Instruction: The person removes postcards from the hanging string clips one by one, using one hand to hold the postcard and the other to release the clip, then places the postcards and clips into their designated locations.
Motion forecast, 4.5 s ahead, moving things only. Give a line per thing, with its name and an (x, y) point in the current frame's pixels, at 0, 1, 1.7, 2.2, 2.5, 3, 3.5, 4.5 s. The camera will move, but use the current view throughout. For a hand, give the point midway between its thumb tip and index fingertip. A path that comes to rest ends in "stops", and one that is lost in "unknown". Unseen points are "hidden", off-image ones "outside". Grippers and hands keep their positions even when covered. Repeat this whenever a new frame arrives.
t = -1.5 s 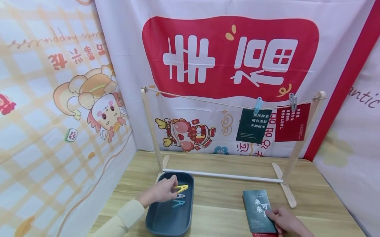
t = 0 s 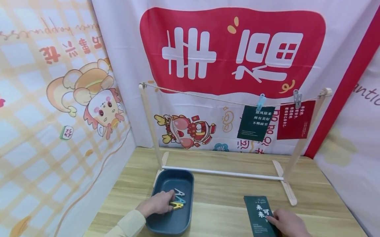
left hand: (172, 204) (181, 169) (188, 144) (201, 132) (213, 125) (231, 108) (248, 96) (268, 97)
right hand: (264, 220) (268, 194) (265, 177) (268, 152) (267, 142) (261, 132) (258, 127) (257, 130)

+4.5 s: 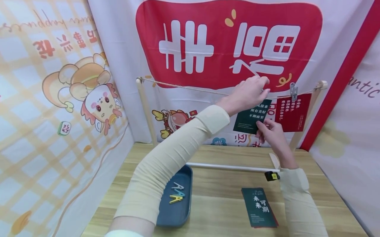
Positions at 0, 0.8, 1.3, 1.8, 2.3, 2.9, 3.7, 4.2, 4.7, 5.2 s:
light blue clothespin: hidden hidden hidden hidden (263, 92) (267, 84) (260, 81) (228, 100) (207, 121) (185, 143)
green postcard with three text lines: (251, 117) (253, 118) (254, 118) (254, 119) (251, 119) (249, 125) (251, 139) (254, 150) (254, 160) (259, 175)
left hand: (266, 91) (267, 91) (264, 96) (265, 94) (266, 88) (271, 82) (251, 86) (220, 106) (199, 125) (178, 146)
right hand: (254, 124) (256, 125) (257, 124) (258, 126) (255, 126) (253, 132) (255, 147) (257, 157) (257, 166) (262, 181)

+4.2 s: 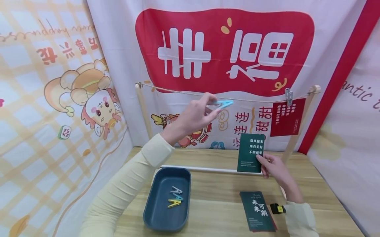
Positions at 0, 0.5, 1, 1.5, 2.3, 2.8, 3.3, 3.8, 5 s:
light blue clothespin: (224, 104) (204, 124) (182, 145) (174, 169) (173, 198) (171, 209) stops
green postcard with three text lines: (251, 153) (252, 163) (256, 177) (256, 187) (257, 202) (256, 206) (257, 208) stops
left hand: (217, 109) (196, 128) (177, 149) (168, 168) (167, 199) (165, 209) (167, 210) (173, 192) (196, 151)
right hand: (254, 159) (254, 168) (259, 183) (259, 192) (261, 207) (261, 211) (260, 210) (261, 210) (278, 161)

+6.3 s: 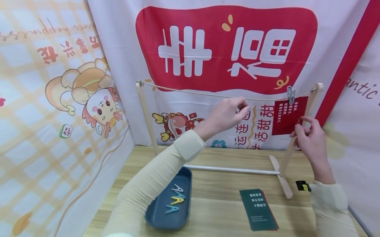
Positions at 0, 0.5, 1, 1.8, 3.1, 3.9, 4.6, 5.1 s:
gray clothespin: (291, 95) (291, 95) (291, 95) (291, 95) (296, 97) (301, 85) (291, 76) (280, 83)
red postcard with white text: (289, 116) (289, 116) (289, 115) (289, 117) (289, 118) (290, 121) (284, 126) (276, 137)
left hand: (247, 111) (264, 98) (274, 87) (292, 95) (296, 97) (300, 79) (294, 83) (280, 89)
right hand: (296, 120) (298, 119) (300, 120) (299, 122) (295, 122) (296, 125) (290, 132) (281, 141)

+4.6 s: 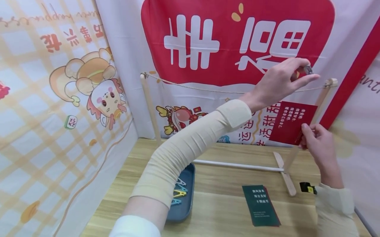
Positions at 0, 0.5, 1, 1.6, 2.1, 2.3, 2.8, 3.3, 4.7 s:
gray clothespin: (306, 70) (293, 78) (269, 105) (246, 127) (227, 139) (220, 145) (199, 157) (183, 169) (178, 214)
red postcard with white text: (293, 123) (283, 135) (271, 153) (266, 166) (262, 186) (260, 193) (260, 198) (263, 203) (262, 207)
left hand: (309, 78) (293, 84) (268, 110) (243, 131) (224, 141) (215, 146) (195, 158) (180, 170) (172, 213)
right hand: (299, 130) (290, 139) (278, 155) (272, 167) (267, 185) (265, 191) (265, 198) (267, 201) (268, 205)

